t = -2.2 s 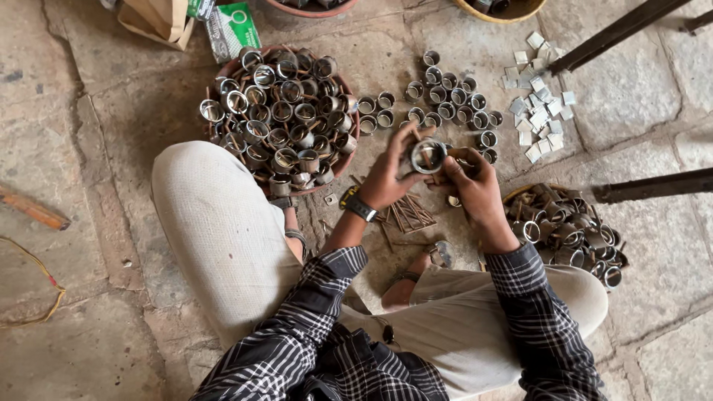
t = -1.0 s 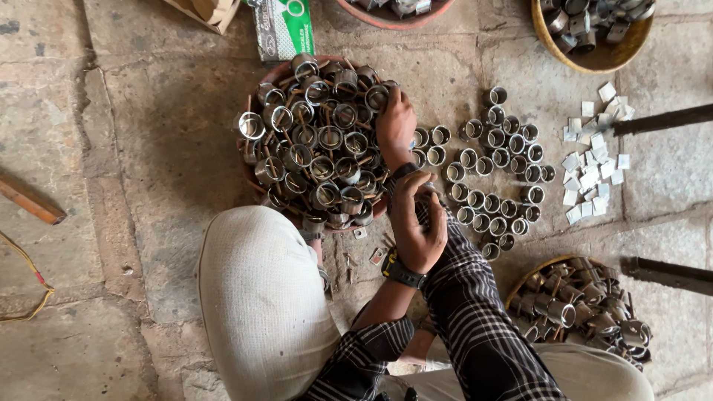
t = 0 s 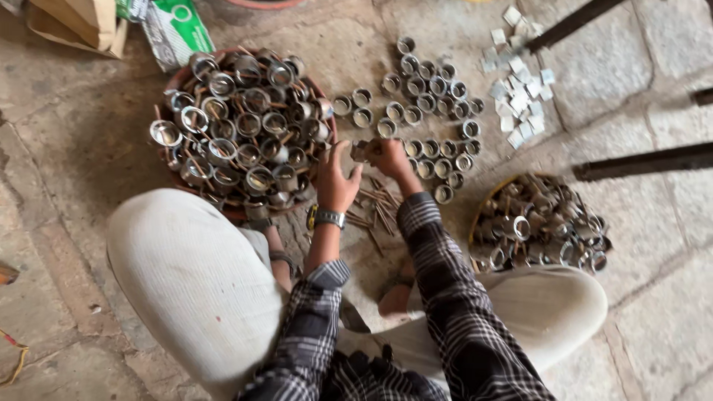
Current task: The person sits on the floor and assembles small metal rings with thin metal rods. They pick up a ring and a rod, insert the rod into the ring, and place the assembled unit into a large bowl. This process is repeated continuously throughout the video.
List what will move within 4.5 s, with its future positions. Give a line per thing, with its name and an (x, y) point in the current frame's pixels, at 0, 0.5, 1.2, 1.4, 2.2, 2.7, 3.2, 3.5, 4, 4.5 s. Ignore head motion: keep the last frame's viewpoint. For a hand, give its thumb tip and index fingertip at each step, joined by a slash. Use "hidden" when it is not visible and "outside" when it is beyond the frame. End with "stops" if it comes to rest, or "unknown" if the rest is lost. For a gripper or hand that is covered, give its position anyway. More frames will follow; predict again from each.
metal ring: (362, 151) (353, 159) (349, 153) (357, 146) (376, 156) (386, 162) (392, 168) (394, 168) stops
thin metal rod: hidden hidden hidden (381, 182) (403, 214) (411, 208) (406, 209) (407, 208) (406, 207) (397, 179)
left hand: (360, 164)/(345, 142) (365, 171)/(355, 159) (354, 177)/(348, 167) (366, 175)/(357, 167) (382, 191)/(376, 179) (393, 194)/(393, 185) (399, 205)/(397, 195) (399, 205)/(398, 195) (400, 203)/(398, 193) (402, 198)/(400, 186)
right hand: (367, 151)/(367, 150) (394, 167)/(389, 161) (368, 216)/(370, 213) (389, 202)/(387, 199) (416, 237)/(411, 222) (418, 218)/(417, 213) (419, 216)/(420, 215) (419, 217)/(420, 214) (419, 218)/(418, 214) (421, 214)/(419, 203)

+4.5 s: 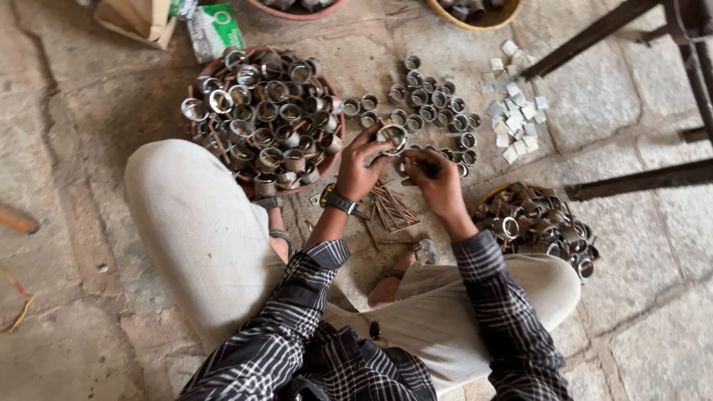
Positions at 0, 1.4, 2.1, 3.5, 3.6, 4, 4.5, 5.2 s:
metal ring: (391, 139) (318, 116) (324, 141) (324, 141) (324, 141) hidden hidden hidden
metal ring: hidden hidden hidden (345, 155) (344, 149) (347, 142) (372, 140) (390, 135)
thin metal rod: hidden hidden hidden hidden hidden hidden (410, 141) (424, 155)
left hand: (394, 160)/(392, 146) (366, 100)/(360, 85) (315, 107)/(311, 104) (354, 162)/(345, 159) (352, 158)/(341, 148) (355, 149)/(339, 128) (372, 145)/(368, 141) (384, 156)/(380, 144)
right hand: (409, 165)/(408, 156) (311, 108)/(316, 106) (389, 148)/(391, 143) (372, 180)/(371, 177) (362, 193)/(364, 194) (360, 198)/(363, 197) (422, 165)/(419, 155) (437, 182)/(431, 160)

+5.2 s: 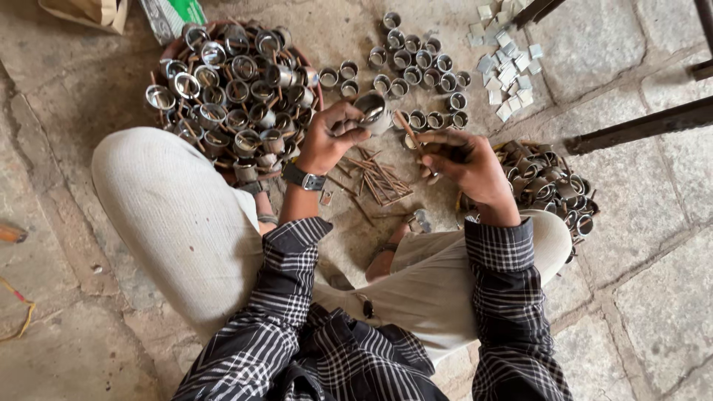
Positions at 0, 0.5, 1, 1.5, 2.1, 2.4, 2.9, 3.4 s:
metal ring: (373, 113) (389, 114) (386, 110) (383, 86) (372, 88) (364, 87) (363, 87) (372, 104)
thin metal rod: (409, 133) (424, 127) (437, 127) (418, 108) (382, 106) (372, 101) stops
left hand: (369, 136)/(363, 123) (384, 137)/(379, 125) (386, 136)/(382, 122) (383, 116)/(376, 98) (374, 119)/(372, 103) (369, 116)/(364, 101) (370, 118)/(364, 103) (370, 130)/(370, 118)
right hand: (424, 161)/(418, 138) (445, 151)/(441, 130) (454, 137)/(444, 122) (421, 123)/(414, 106) (398, 130)/(395, 117) (392, 125)/(386, 112) (391, 124)/(386, 115) (391, 124)/(395, 124)

